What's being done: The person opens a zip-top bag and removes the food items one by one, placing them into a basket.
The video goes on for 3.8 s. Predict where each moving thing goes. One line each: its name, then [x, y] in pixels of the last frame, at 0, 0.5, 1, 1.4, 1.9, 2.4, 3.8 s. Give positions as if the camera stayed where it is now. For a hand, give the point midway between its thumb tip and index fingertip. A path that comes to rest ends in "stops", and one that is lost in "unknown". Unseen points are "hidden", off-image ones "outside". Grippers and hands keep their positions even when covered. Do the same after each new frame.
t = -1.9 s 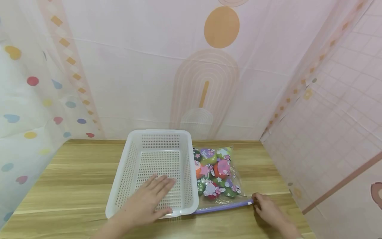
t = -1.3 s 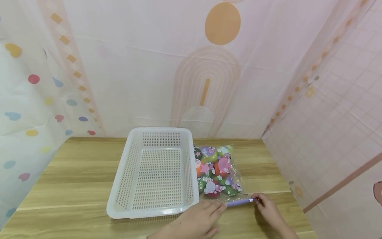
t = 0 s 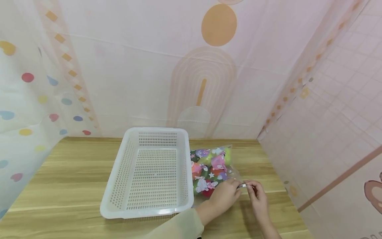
cartoon-printed zip-top bag: [212, 171] [212, 171] [212, 172] [213, 171] [215, 170] [221, 168] [226, 166]
left hand: [231, 186] [232, 185] [229, 186] [223, 188] [217, 190] [210, 185] [193, 175]
right hand: [237, 183] [234, 182] [235, 183] [239, 181] [243, 183] [249, 183] [251, 187]

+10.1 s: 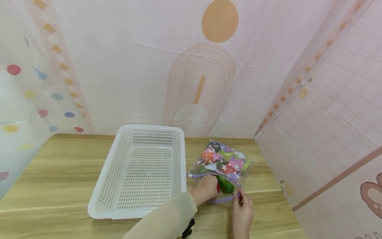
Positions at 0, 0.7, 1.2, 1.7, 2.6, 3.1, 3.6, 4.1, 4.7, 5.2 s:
red apple: [216, 188] [220, 193] [214, 181] [192, 178] [159, 195] [156, 203] [157, 203] [168, 205] stops
left hand: [205, 191] [212, 188] [207, 178] [185, 175] [150, 194] [145, 201] [147, 199] [156, 192] [177, 187] [199, 188]
right hand: [228, 191] [229, 191] [230, 191] [230, 191] [233, 192] stops

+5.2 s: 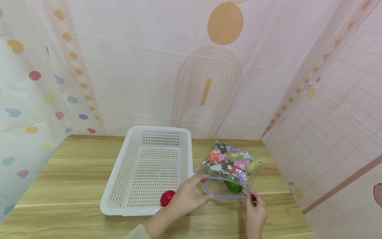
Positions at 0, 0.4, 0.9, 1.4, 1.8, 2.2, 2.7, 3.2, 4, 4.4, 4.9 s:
long green pepper: [232, 184] [232, 184] [232, 184] [232, 184] [232, 184] [232, 184] [230, 189] [228, 189] [225, 190] [224, 192] [221, 192]
left hand: [202, 185] [212, 189] [217, 191] [221, 190] [221, 188] [218, 184] [222, 186] [222, 188] [217, 186] [216, 187] [214, 193]
right hand: [240, 192] [240, 193] [238, 192] [238, 192] [238, 192] [235, 195] [231, 197] [228, 198] [230, 199] stops

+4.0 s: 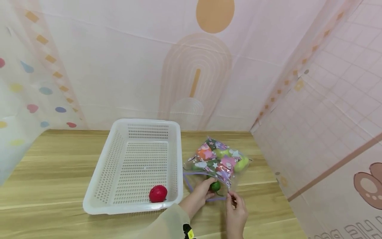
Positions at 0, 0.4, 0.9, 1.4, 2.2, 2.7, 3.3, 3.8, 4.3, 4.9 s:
long green pepper: [215, 184] [213, 186] [211, 187] [211, 191] [216, 197] [215, 192] [184, 178] [167, 175] [156, 179] [152, 181]
left hand: [207, 180] [206, 182] [203, 187] [201, 193] [202, 201] [200, 195] [169, 181] [151, 178] [140, 183] [135, 186]

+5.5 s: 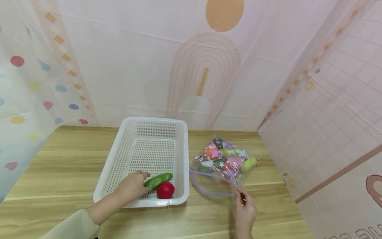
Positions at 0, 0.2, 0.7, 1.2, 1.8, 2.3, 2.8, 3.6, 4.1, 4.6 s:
left hand: [142, 182] [146, 183] [158, 183] [173, 182] [195, 181] [206, 185] [209, 186] [205, 176] [203, 172] [200, 175]

